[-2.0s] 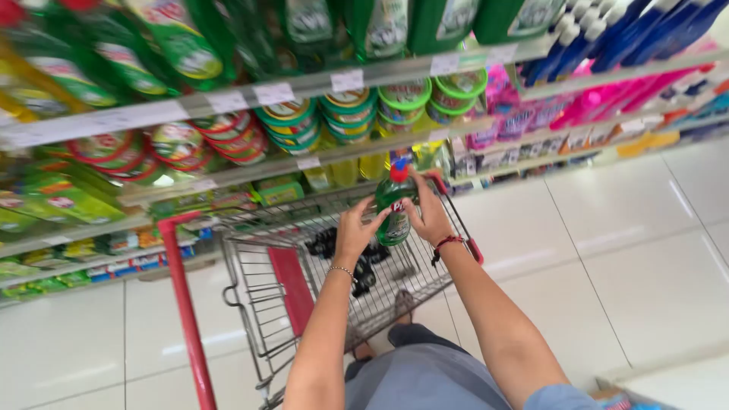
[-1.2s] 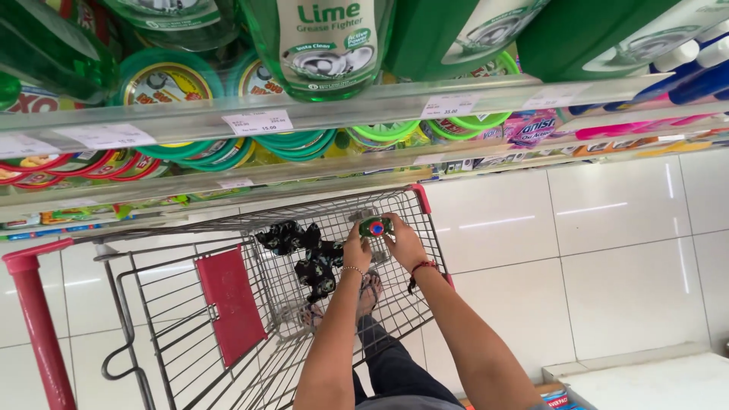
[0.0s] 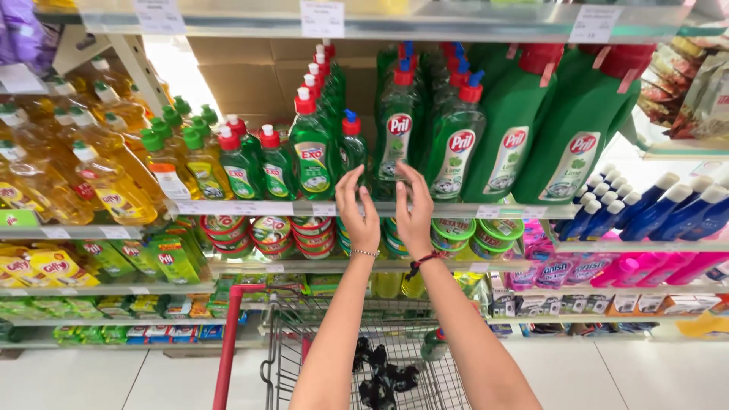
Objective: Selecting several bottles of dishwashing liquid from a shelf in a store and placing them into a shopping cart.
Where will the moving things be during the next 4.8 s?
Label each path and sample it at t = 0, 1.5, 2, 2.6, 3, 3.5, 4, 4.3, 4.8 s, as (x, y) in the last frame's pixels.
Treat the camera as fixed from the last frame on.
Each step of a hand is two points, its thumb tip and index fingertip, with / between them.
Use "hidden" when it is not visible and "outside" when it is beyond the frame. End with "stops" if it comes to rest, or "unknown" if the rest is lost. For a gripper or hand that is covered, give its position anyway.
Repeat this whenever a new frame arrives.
green Pril dish soap bottle: (396, 131) (418, 229) (443, 336) (446, 347) (446, 353) stops
green Pril dish soap bottle: (454, 146) (454, 146) (454, 146) (454, 146) (454, 146) (454, 146) (459, 132) (475, 174) (464, 294)
left hand: (362, 188)/(360, 168) (413, 238)/(397, 228) (444, 351)/(434, 331) (443, 357)/(436, 339) (420, 320)/(421, 306) (389, 198)/(393, 184) (445, 172)/(429, 144) (466, 193)/(456, 155) (464, 295)/(445, 273)
right hand: (400, 184)/(398, 166) (435, 237)/(446, 218) (451, 342)/(455, 321) (464, 346)/(456, 326) (458, 301)/(454, 290) (425, 193)/(417, 180) (457, 177)/(478, 152) (478, 187)/(489, 163) (476, 284)/(489, 266)

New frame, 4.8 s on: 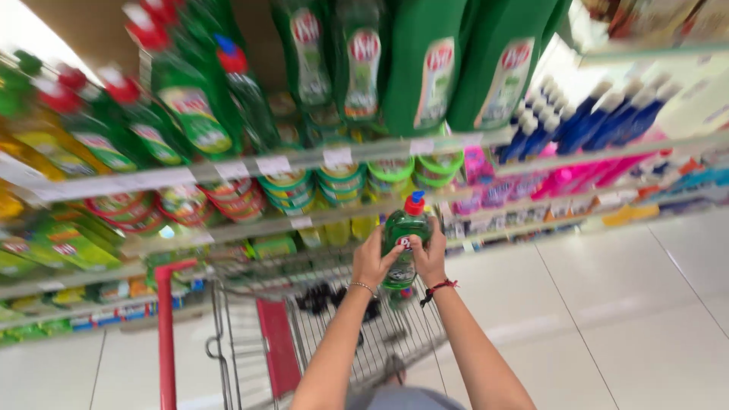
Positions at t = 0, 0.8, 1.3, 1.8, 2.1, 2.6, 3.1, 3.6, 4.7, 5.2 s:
green Pril dish soap bottle: (404, 243) (413, 315) (404, 313) stops
green Pril dish soap bottle: (361, 59) (361, 59) (361, 59) (361, 59) (340, 37) (336, 97) (367, 190) (394, 287) (415, 326) (415, 326)
left hand: (403, 245)/(384, 224) (407, 328)/(400, 310) (382, 265)/(384, 254) (329, 129)/(328, 100) (332, 83)/(313, 53) (340, 100)/(315, 84) (367, 197)/(342, 172) (389, 306)/(376, 287) (374, 309)/(382, 306) (319, 120)/(319, 100)
right hand: (414, 233)/(427, 212) (423, 321)/(417, 303) (420, 253)/(408, 247) (375, 116)/(375, 81) (350, 91)/(371, 56) (351, 114)/(372, 84) (380, 195)/(407, 169) (395, 302)/(407, 278) (430, 266)/(422, 261) (354, 114)/(352, 90)

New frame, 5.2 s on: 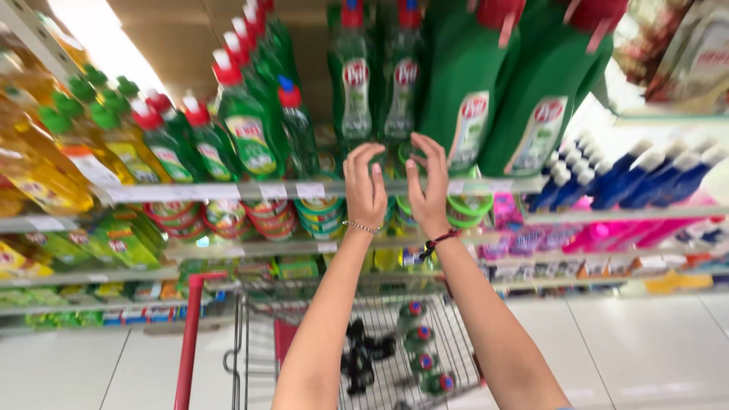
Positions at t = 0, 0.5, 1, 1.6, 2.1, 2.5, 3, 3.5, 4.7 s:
green Pril dish soap bottle: (353, 80) (356, 74) (357, 81) (366, 119) (398, 280) (366, 302) (361, 304) (368, 304) (361, 311)
green Pril dish soap bottle: (403, 77) (404, 72) (391, 78) (409, 121) (452, 248) (404, 299) (387, 296) (386, 286) (387, 304)
left hand: (376, 164)/(379, 147) (367, 112)/(328, 91) (372, 128)/(342, 112) (376, 153)/(352, 134) (403, 277)/(397, 244) (380, 308)/(366, 297) (368, 313)/(359, 297) (372, 318)/(373, 299) (384, 137)/(357, 105)
right hand: (409, 162)/(410, 141) (388, 123)/(420, 98) (383, 132)/(415, 106) (387, 155)/(416, 132) (430, 260)/(450, 246) (395, 309)/(408, 293) (390, 307)/(382, 289) (394, 294)/(386, 277) (402, 134)/(420, 103)

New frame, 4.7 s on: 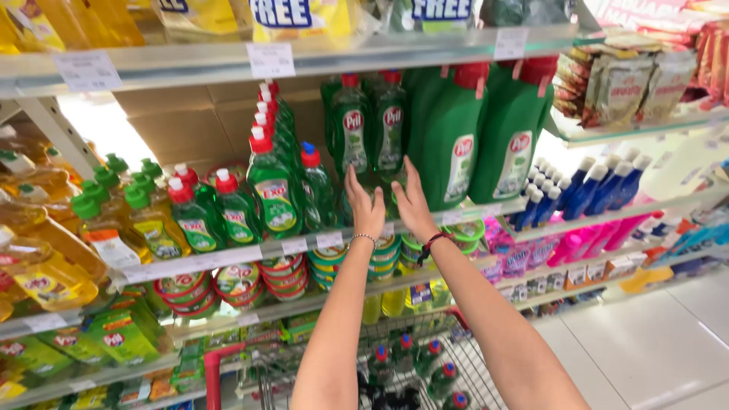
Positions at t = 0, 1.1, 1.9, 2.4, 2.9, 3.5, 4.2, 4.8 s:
green Pril dish soap bottle: (351, 128) (344, 125) (349, 114) (365, 135) (422, 252) (395, 374) (405, 367) (406, 370)
green Pril dish soap bottle: (388, 123) (382, 118) (375, 112) (396, 132) (462, 271) (431, 384) (422, 357) (425, 367)
left hand: (378, 188)/(351, 165) (361, 167)/(321, 162) (364, 156)/(337, 140) (376, 175)/(353, 164) (422, 258)/(391, 223) (404, 396)/(389, 388) (415, 387)/(397, 383) (388, 367)/(383, 358)
right hand: (394, 183)/(405, 155) (384, 167)/(405, 140) (373, 155)/(403, 131) (387, 183)/(410, 161) (430, 257)/(441, 224) (422, 407)/(430, 388) (423, 380)/(427, 362) (433, 351)/(426, 342)

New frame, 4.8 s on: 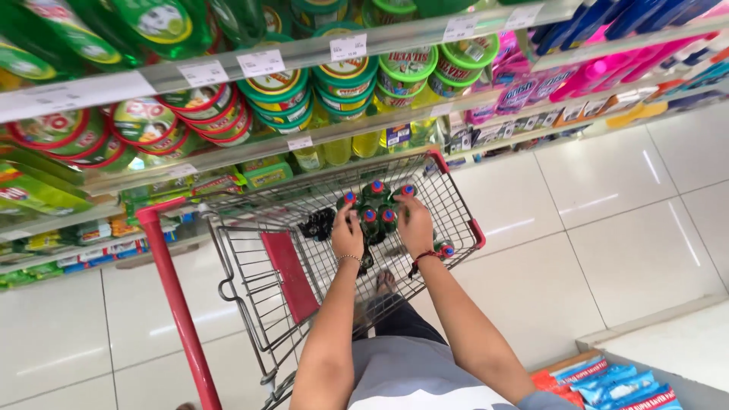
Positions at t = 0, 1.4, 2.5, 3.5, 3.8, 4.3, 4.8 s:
green Pril dish soap bottle: outside outside outside (350, 241) (366, 268) (378, 264) (387, 268)
green Pril dish soap bottle: hidden outside outside (401, 234) (400, 263) (404, 263) (407, 262)
left hand: (356, 216)/(351, 207) outside outside (374, 247)/(349, 230) (379, 269)/(359, 253) (390, 269)/(375, 260) (388, 283)/(377, 255)
right hand: (402, 207)/(396, 197) outside outside (391, 257)/(398, 236) (391, 274)/(399, 254) (402, 274)/(409, 254) (404, 266)/(405, 248)

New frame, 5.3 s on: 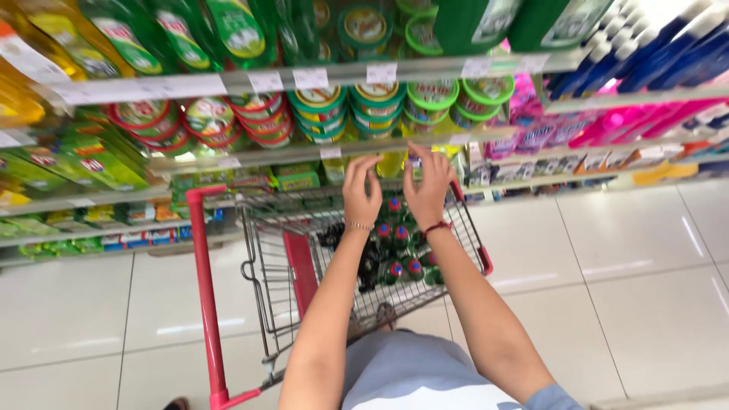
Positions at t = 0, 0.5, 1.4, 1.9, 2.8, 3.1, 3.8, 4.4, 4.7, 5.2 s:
green Pril dish soap bottle: hidden outside outside outside (498, 173) (485, 222) (458, 238) (446, 254) stops
green Pril dish soap bottle: (296, 28) (296, 28) (296, 28) (296, 28) (296, 28) (296, 28) (296, 28) (296, 28) (296, 28) outside
left hand: (370, 174)/(377, 158) (395, 21)/outside (412, 40)/outside (403, 41)/outside (491, 220)/(464, 159) (455, 246)/(456, 220) (410, 247)/(412, 238) (370, 162)/(366, 141) (340, 90)/(294, 49) (347, 108)/(308, 58)
right hand: (407, 165)/(410, 148) outside outside outside (489, 166)/(508, 147) (472, 224)/(489, 210) (453, 242)/(462, 231) (439, 130)/(443, 125) (345, 41)/outside (328, 32)/(348, 6)

